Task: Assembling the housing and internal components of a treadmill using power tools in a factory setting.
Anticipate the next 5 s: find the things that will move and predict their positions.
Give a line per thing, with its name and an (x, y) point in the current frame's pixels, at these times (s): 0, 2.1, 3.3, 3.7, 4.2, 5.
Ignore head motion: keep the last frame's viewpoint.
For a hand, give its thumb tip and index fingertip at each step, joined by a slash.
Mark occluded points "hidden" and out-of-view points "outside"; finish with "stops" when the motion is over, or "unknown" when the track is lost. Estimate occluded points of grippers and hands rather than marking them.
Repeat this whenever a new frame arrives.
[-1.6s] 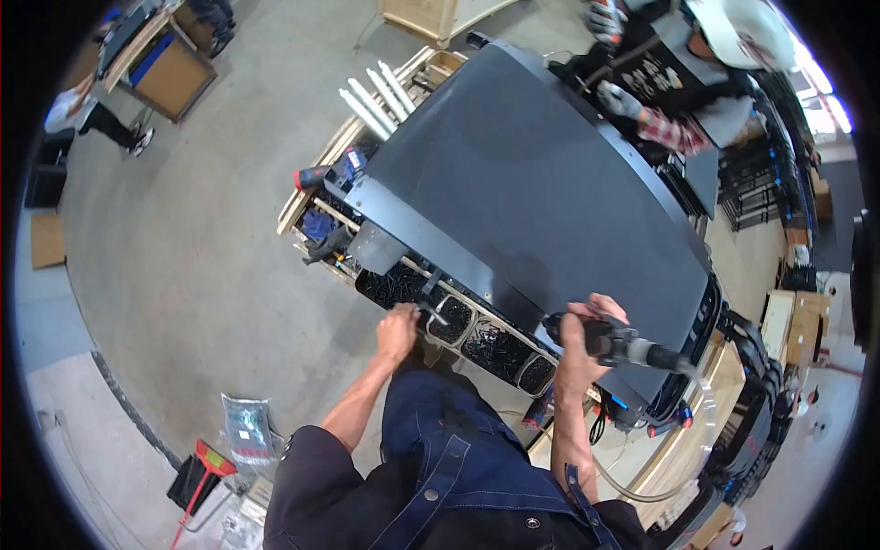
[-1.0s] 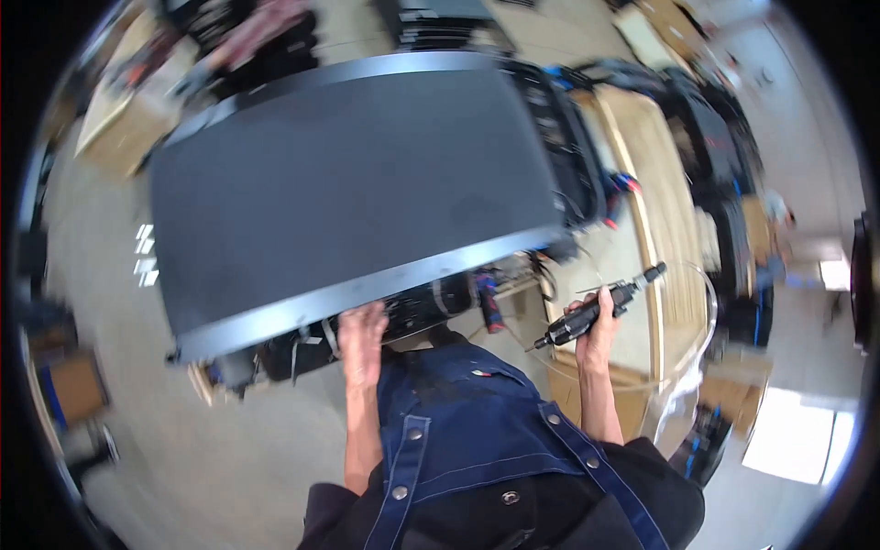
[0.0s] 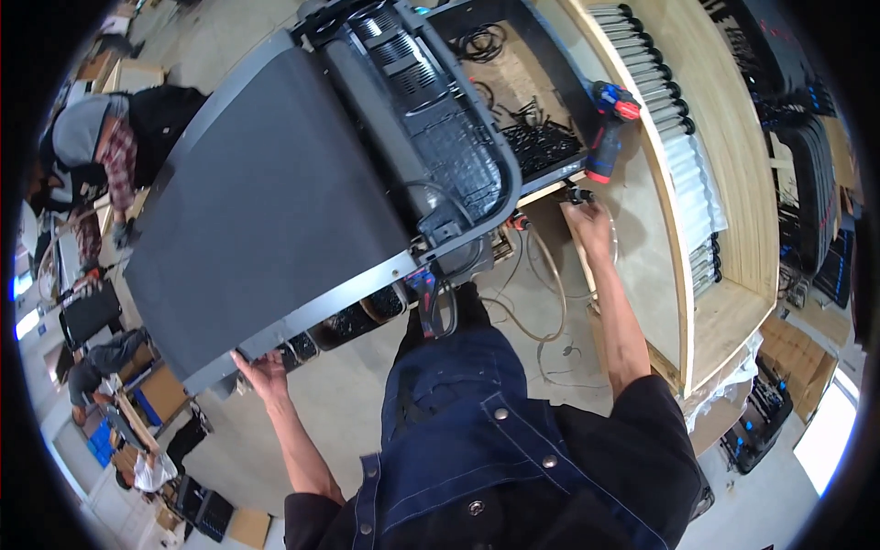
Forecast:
black pneumatic screwdriver: (577, 197) (544, 224) stops
orange pneumatic screwdriver: (517, 220) (420, 470) (384, 396) (437, 361) (418, 365) (332, 334)
handful of small black screws: hidden (342, 322) (364, 359) (377, 343) (408, 270) (375, 329)
left hand: (231, 351)/(250, 342) (336, 321)/(344, 311) (355, 367)/(371, 354) (382, 349)/(378, 339) (412, 276)/(407, 267) (374, 332)/(392, 318)
right hand: (573, 206)/(584, 198) (499, 423)/(520, 380) (406, 344)/(411, 295) (453, 312)/(467, 268) (403, 300)/(426, 251) (348, 311)/(337, 278)

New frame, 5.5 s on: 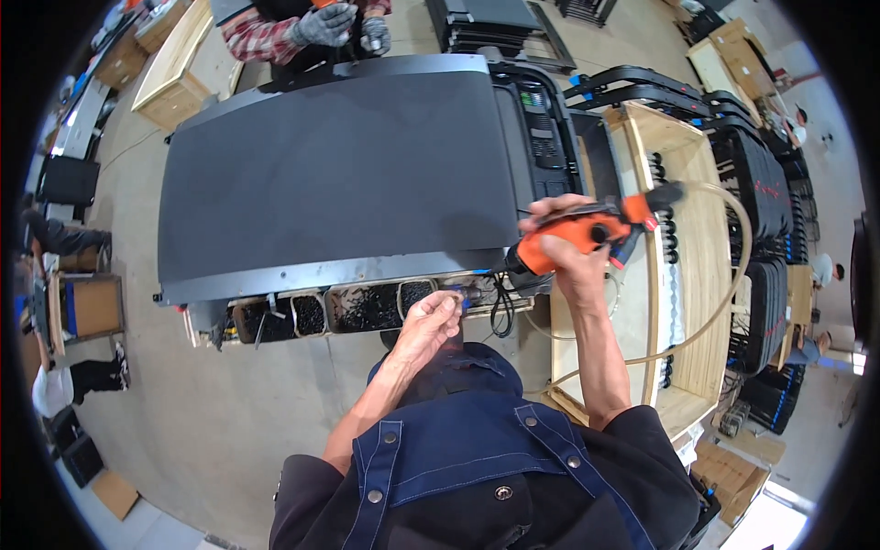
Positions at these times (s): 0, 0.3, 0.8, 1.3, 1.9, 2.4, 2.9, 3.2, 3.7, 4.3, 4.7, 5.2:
orange pneumatic screwdriver: (577, 234) (567, 263) (513, 269) (351, 272) (328, 255) (335, 243) (342, 254) (319, 254) (274, 275) (176, 288) (179, 293) (174, 280)
handful of small black screws: (451, 301) (447, 300) (410, 303) (379, 283) (366, 333) (336, 309) (310, 312) (306, 315) (284, 315) (267, 289) (271, 305) (248, 326)
left hand: (452, 299)/(461, 299) (442, 303)/(451, 300) (410, 306)/(410, 298) (367, 268)/(377, 287) (356, 319)/(376, 325) (338, 323)/(350, 329) (306, 308)/(316, 309) (298, 313)/(312, 306) (272, 311)/(286, 308) (258, 280)/(270, 289) (263, 297)/(277, 305) (240, 323)/(252, 312)
right hand: (542, 241)/(552, 204) (558, 258)/(563, 221) (501, 260)/(513, 228) (345, 277)/(359, 239) (331, 266)/(330, 235) (323, 265)/(325, 232) (328, 276)/(323, 247) (312, 272)/(308, 229) (289, 270)/(297, 223) (196, 292)/(187, 262) (202, 293)/(189, 275) (197, 287)/(186, 251)

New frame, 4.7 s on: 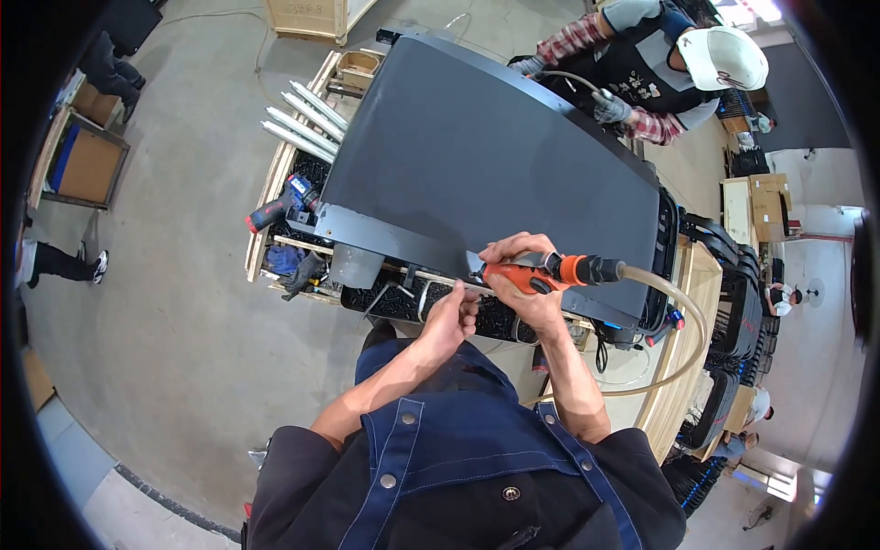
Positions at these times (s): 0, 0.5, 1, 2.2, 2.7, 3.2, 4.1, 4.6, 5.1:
orange pneumatic screwdriver: (532, 276) (543, 260) (558, 265) (343, 208) (505, 292) (592, 396) (600, 339) stops
steel roller with black pulley: hidden hidden hidden hidden hidden hidden (665, 349) (665, 349) (642, 338)
handful of small black screws: (467, 293) (441, 307) (435, 300) hidden hidden hidden hidden hidden hidden
left hand: (460, 281)/(474, 296) (440, 302)/(446, 293) (432, 305)/(437, 294) (357, 265)/(375, 282) (407, 320)/(419, 304) (456, 302)/(460, 296) (471, 351)/(465, 341) (478, 389)/(472, 378) (525, 425)/(515, 420)
right hand: (490, 271)/(504, 249) (502, 267)/(521, 225) (556, 267)/(562, 226) (301, 233)/(296, 203) (465, 291)/(495, 264) (594, 385)/(597, 390) (591, 356)/(592, 346) (657, 351)/(653, 349) (629, 339)/(626, 340)

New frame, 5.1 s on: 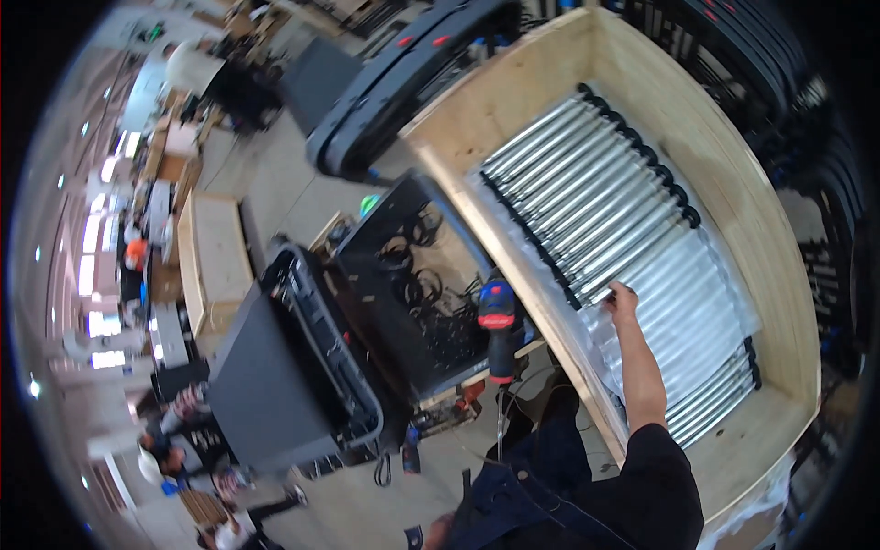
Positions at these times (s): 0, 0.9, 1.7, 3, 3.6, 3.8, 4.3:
steel roller with black pulley: (635, 261) (292, 458) (345, 470) (360, 490) (247, 371) (250, 286) (246, 281)
black rubber drive belt loop: hidden hidden (406, 266) (349, 458) (288, 288) (277, 217) (265, 233)
left hand: (451, 511)/(452, 504) (246, 478)/(246, 442) (348, 466)/(370, 459) (353, 463)/(353, 430) (263, 333)/(255, 320) (260, 306)/(258, 300) (255, 294)/(246, 295)
right hand: (616, 283)/(616, 286) (412, 499)/(420, 474) (404, 270)/(413, 267) (358, 468)/(360, 459) (278, 309)/(292, 285) (259, 235)/(289, 222) (243, 244)/(268, 234)

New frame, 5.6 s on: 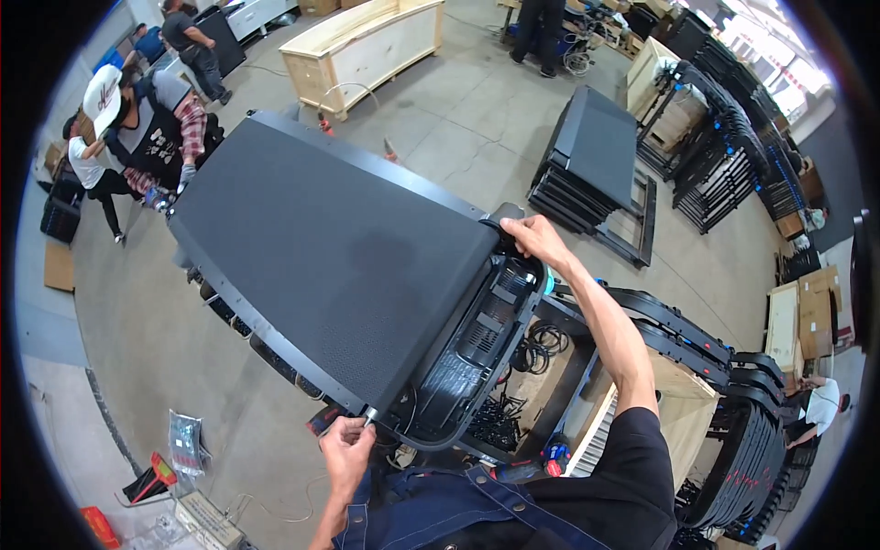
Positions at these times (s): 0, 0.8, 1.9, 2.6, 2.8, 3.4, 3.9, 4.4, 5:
blue and red cordless drill with long bit: (555, 458) (555, 458) (555, 458) (555, 458) (555, 458) (555, 458) (555, 458) (531, 488) (483, 494)
long black bolt: hidden hidden (500, 404) (414, 418) (415, 415) (407, 408) hidden hidden hidden
left hand: (369, 426)/(365, 424) (391, 412)/(379, 403) (367, 406)/(363, 402) (392, 394)/(398, 398) (386, 390)/(399, 397) (383, 396)/(396, 399) (394, 397)/(400, 390) stops
right hand: (500, 222)/(513, 244) (514, 218)/(517, 231) (498, 405)/(501, 401) (420, 429)/(425, 431) (421, 432)/(424, 430) (403, 428)/(411, 421) (498, 469)/(516, 470) (514, 473)/(529, 471) (458, 498)/(470, 481)

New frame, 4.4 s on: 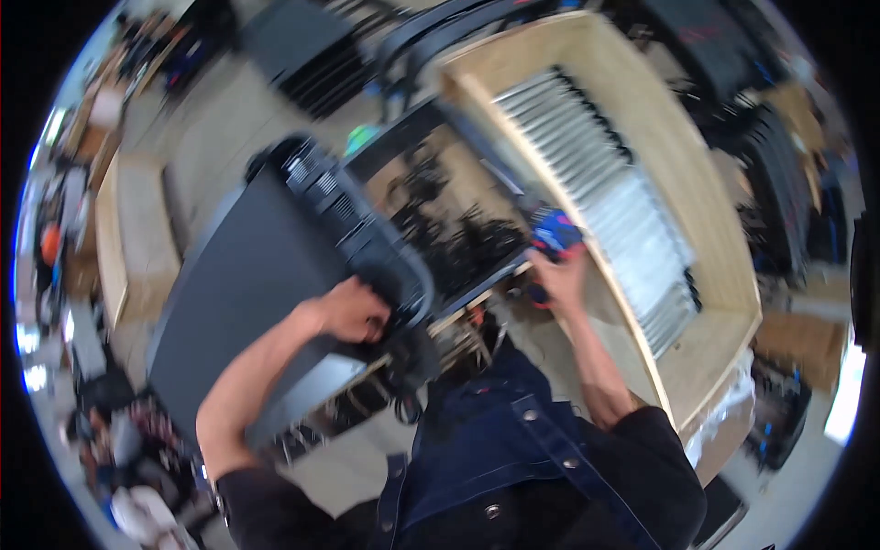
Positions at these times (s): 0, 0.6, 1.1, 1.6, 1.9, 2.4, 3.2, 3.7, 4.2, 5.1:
blue and red cordless drill with long bit: (553, 243) (524, 301) (517, 282) (509, 270) (496, 269) (499, 255) (532, 198) (506, 222) stops
left hand: (373, 340)/(372, 333) (375, 341)/(375, 335) (373, 343)/(374, 337) (371, 343)/(378, 326) (374, 339)/(381, 311) (324, 357)/(302, 342) (325, 361)/(305, 351) (310, 386)/(291, 369) (237, 426)/(223, 416) (240, 425)/(225, 417)
right hand: (526, 253)/(534, 236) (519, 328)/(508, 305) (518, 310)/(509, 302) (511, 300)/(502, 291) (502, 295)/(491, 284) (507, 281)/(493, 259) (534, 225)/(545, 205) (409, 416)/(403, 401) (373, 341)/(369, 330) (379, 344)/(369, 344)

